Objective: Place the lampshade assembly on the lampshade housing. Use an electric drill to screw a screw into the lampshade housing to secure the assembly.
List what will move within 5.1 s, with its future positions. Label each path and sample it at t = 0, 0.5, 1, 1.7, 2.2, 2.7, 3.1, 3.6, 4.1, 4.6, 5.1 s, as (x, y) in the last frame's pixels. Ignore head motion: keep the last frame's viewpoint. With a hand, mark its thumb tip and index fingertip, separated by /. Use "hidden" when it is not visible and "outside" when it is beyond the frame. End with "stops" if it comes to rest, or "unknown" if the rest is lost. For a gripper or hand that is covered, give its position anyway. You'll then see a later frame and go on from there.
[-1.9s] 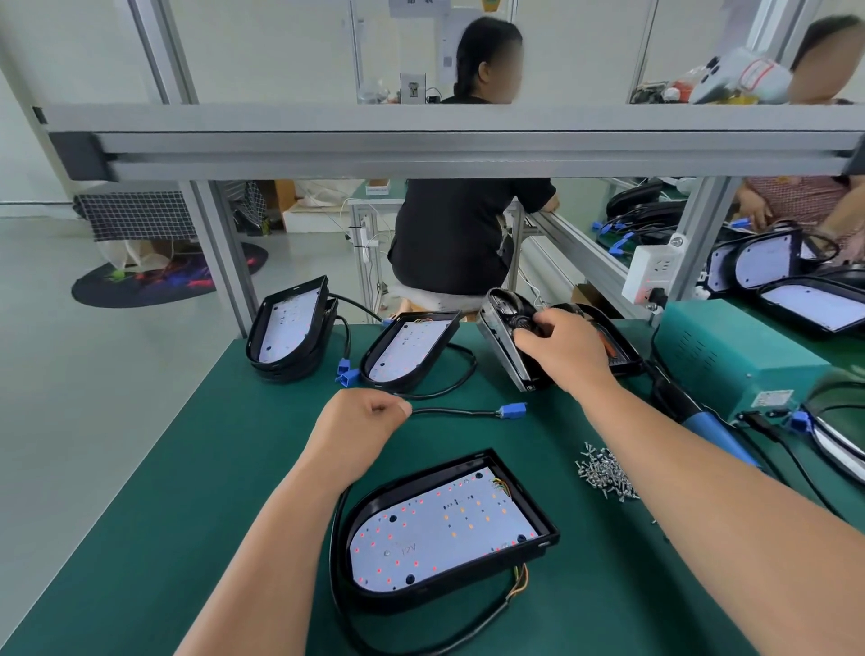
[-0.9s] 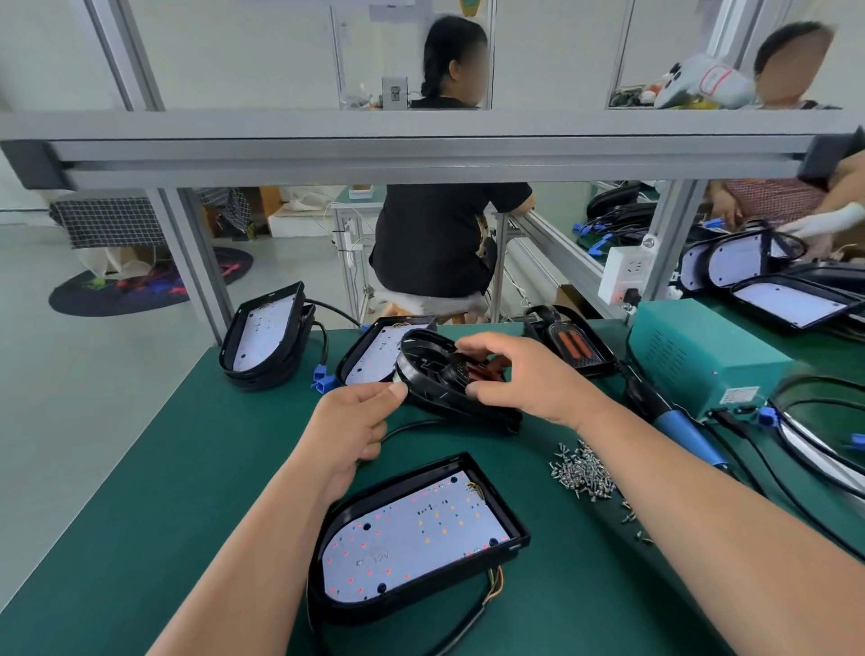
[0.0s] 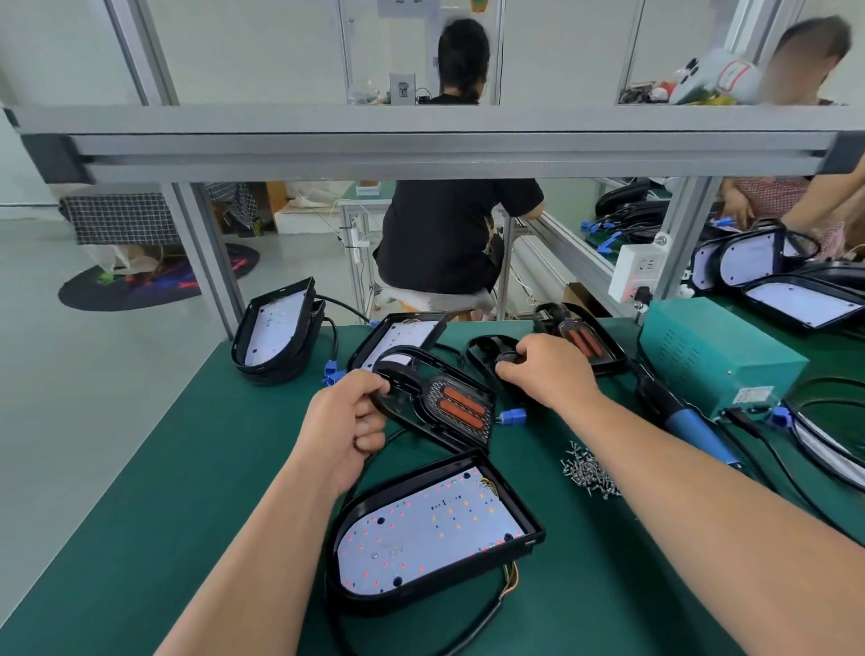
black lampshade assembly with orange strips: (437, 402) (426, 375) (426, 386) (450, 516) (462, 533) (473, 549) (484, 553) (527, 571) stops
blue and black electric screwdriver: (695, 433) (695, 433) (695, 433) (695, 433) (695, 433) (695, 433) (695, 433) (698, 439) (718, 416) (770, 370) (698, 377)
left hand: (386, 388)/(380, 390) (373, 378)/(359, 385) (339, 360)/(354, 379) (434, 420)/(440, 438) (445, 431)/(445, 453) (469, 484)/(420, 497) (484, 489)/(458, 502) (515, 507)/(493, 513) (502, 482)/(503, 503) (478, 431)/(492, 444) (490, 445)/(509, 443)
right hand: (499, 365)/(531, 376) (440, 404)/(440, 355) (454, 417)/(446, 356) (481, 531)/(441, 481) (496, 551)/(461, 512) (502, 570)/(461, 517) (527, 628)/(484, 515) (670, 458)/(706, 428) (699, 433)/(719, 438) (738, 348)/(734, 350) (667, 333)/(666, 343)

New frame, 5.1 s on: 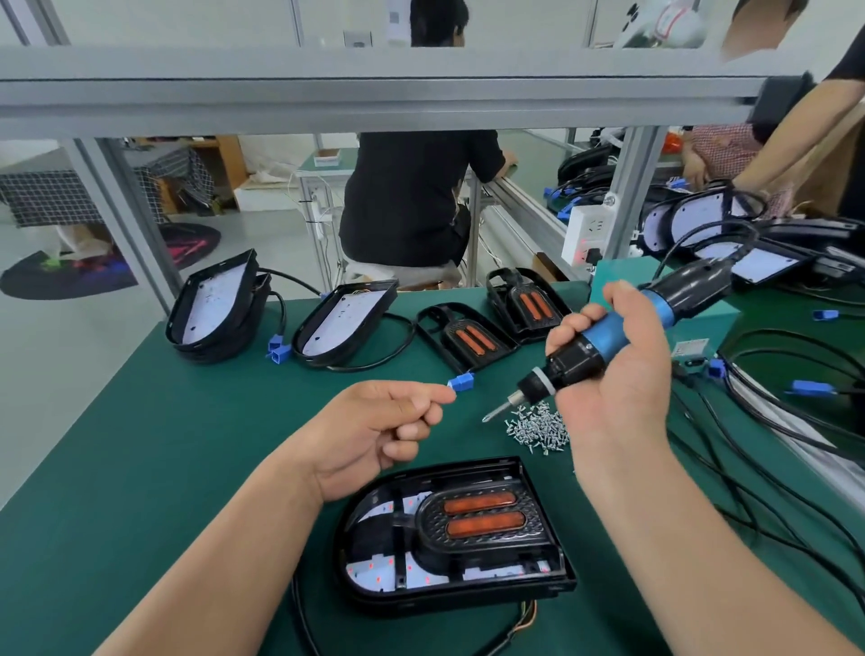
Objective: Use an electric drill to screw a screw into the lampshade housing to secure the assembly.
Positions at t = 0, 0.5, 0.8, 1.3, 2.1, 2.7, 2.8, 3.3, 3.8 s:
blue and black electric screwdriver: (626, 329) (621, 338) (607, 339) (598, 338) (595, 342) (626, 337) (631, 332) (607, 325) (587, 331)
small silver screw: hidden (449, 421) (452, 421) (456, 425) (454, 422) (491, 432) (501, 441) (507, 471) (501, 476)
left hand: (429, 408)/(450, 405) (446, 424)/(450, 420) (444, 431)/(457, 420) (449, 436)/(460, 426) (448, 433)/(456, 420) (460, 455)/(451, 464) (462, 465)/(454, 469) (469, 473)/(450, 481) (467, 472)/(447, 480)
right hand: (598, 286)/(597, 297) (596, 298)/(599, 302) (586, 298)/(585, 301) (579, 301)/(575, 299) (593, 304)/(574, 318) (608, 297)/(603, 307) (612, 296)/(606, 301) (576, 302)/(571, 296) (554, 308)/(549, 297)

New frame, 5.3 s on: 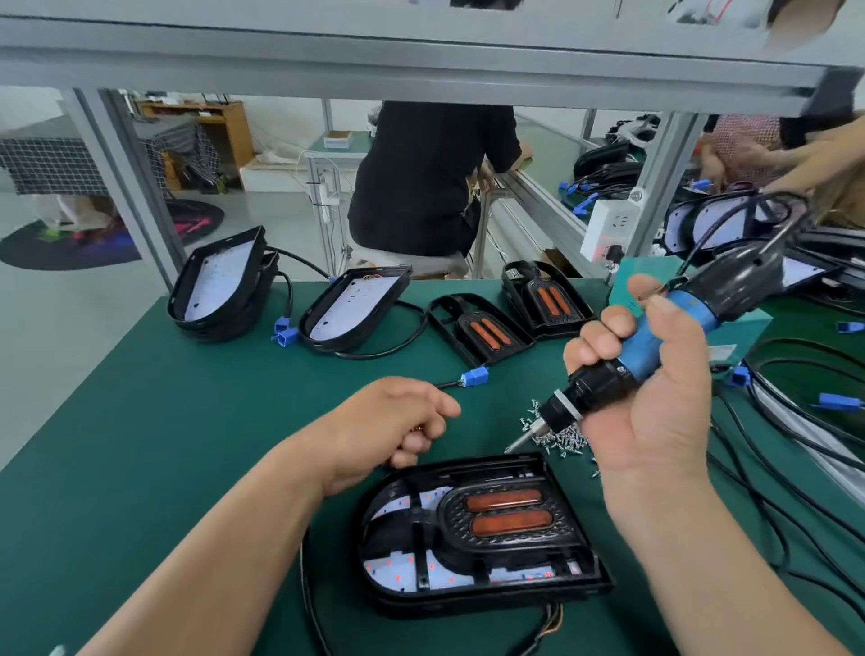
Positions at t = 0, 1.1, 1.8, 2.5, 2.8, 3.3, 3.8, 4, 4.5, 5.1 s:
blue and black electric screwdriver: (658, 338) (618, 330) (617, 328) (614, 326) (611, 321) (602, 332) (593, 331) (572, 333) (526, 350) (507, 365)
small silver screw: hidden (465, 420) (464, 422) (465, 419) (461, 409) (458, 410) (443, 443) (432, 475) (409, 500) (401, 514)
left hand: (428, 417)/(452, 420) (456, 428)/(470, 421) (458, 433)/(470, 421) (459, 432)/(464, 417) (458, 425)/(454, 407) (451, 426)/(452, 407) (416, 460)/(393, 477) (400, 481)/(403, 486) (404, 481)/(412, 483) (409, 481)/(408, 481)
right hand: (635, 304)/(629, 289) (593, 292)/(593, 295) (591, 291)/(596, 289) (603, 283)/(596, 298) (603, 289)/(594, 300) (586, 300)/(580, 308) (559, 304)/(566, 297) (531, 317)/(537, 296) (478, 357)/(482, 307) (459, 373)/(456, 321)

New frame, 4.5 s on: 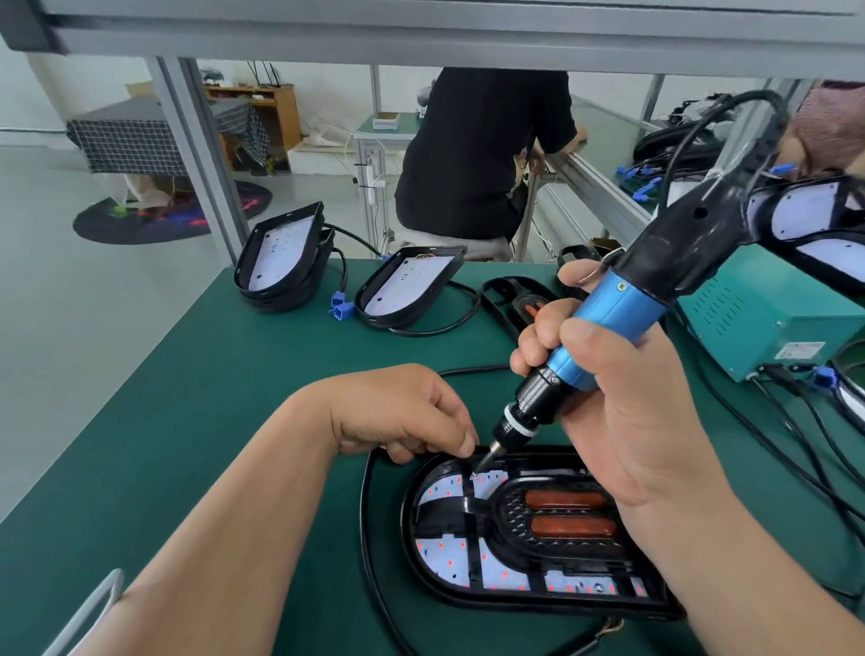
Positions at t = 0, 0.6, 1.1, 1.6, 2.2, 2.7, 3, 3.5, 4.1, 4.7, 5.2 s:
blue and black electric screwdriver: (607, 329) (587, 343) (578, 351) (684, 308) (691, 318) (694, 317) (704, 316) (699, 315) (681, 319) (688, 315) (619, 327)
small silver screw: hidden hidden hidden hidden hidden hidden (501, 381) (505, 389) (503, 393) (498, 402) (484, 536)
left hand: (461, 456)/(468, 459) (464, 457)/(464, 457) (465, 455)/(462, 456) (465, 398)/(495, 394) (461, 390)/(490, 369) (492, 371)/(501, 377) (498, 391)/(516, 385) (503, 401)/(520, 388) (496, 404)/(511, 388) (479, 402)/(487, 419) (493, 457)/(488, 456)
right hand: (554, 333)/(559, 283) (536, 348)/(532, 295) (523, 366)/(516, 296) (648, 287)/(659, 253) (661, 291)/(672, 270) (664, 292)/(675, 271) (676, 288)/(689, 269) (667, 289)/(681, 269) (653, 284)/(661, 289) (667, 276)/(658, 282) (575, 311)/(561, 287)

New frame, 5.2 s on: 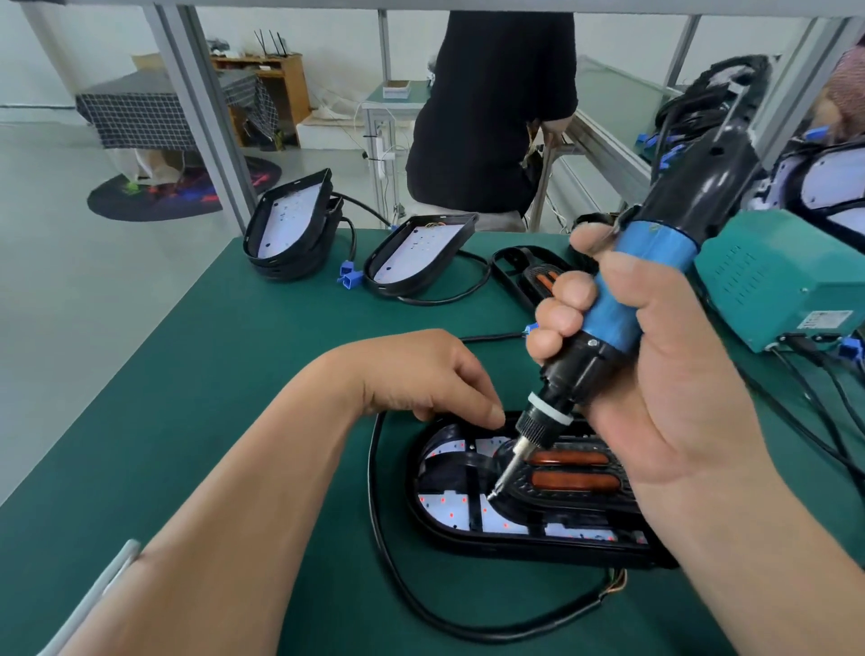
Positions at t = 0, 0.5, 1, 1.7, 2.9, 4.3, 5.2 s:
blue and black electric screwdriver: (635, 283) (600, 298) (583, 309) (577, 317) (632, 299) (717, 283) (710, 281)
small silver screw: (492, 496) (483, 508) (474, 516) (471, 521) stops
left hand: (501, 420)/(496, 420) (502, 420)/(493, 424) (501, 417)/(488, 421) (495, 422)/(478, 417) (498, 422)/(487, 423) (512, 371)/(535, 366) (514, 376)/(537, 367)
right hand: (589, 267)/(575, 243) (547, 292)/(536, 263) (534, 309)/(516, 271) (527, 323)/(502, 275) (563, 308)/(543, 248) (688, 248)/(696, 247) (675, 251)/(683, 243)

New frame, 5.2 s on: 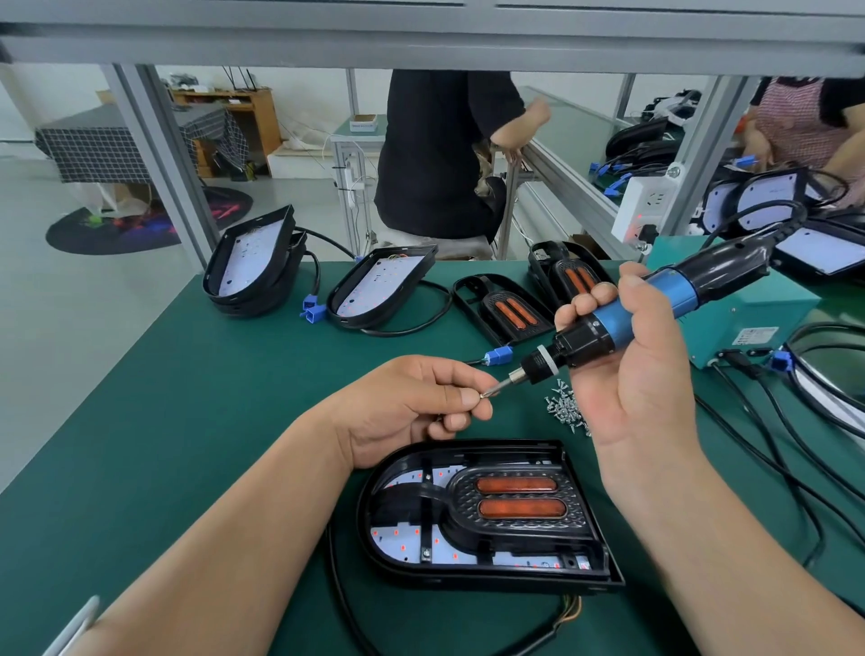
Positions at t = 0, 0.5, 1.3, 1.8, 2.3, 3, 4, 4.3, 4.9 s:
blue and black electric screwdriver: (642, 308) (636, 317) (718, 322) (730, 328) (712, 337) (717, 366) (795, 316) (815, 325) (717, 354)
small silver screw: (484, 395) (481, 392) (553, 456) (583, 537) (580, 548) (591, 566) hidden hidden hidden
left hand: (472, 405)/(492, 395) (471, 401)/(489, 391) (516, 437)/(489, 455) (506, 437)/(489, 445) stops
right hand: (610, 281)/(617, 274) (614, 282)/(608, 292) (693, 288)/(674, 290) (689, 309)/(660, 286) (662, 327)/(636, 299) (672, 367)/(629, 334) (792, 270)/(743, 288) (779, 293)/(786, 303) (685, 372)/(711, 365)

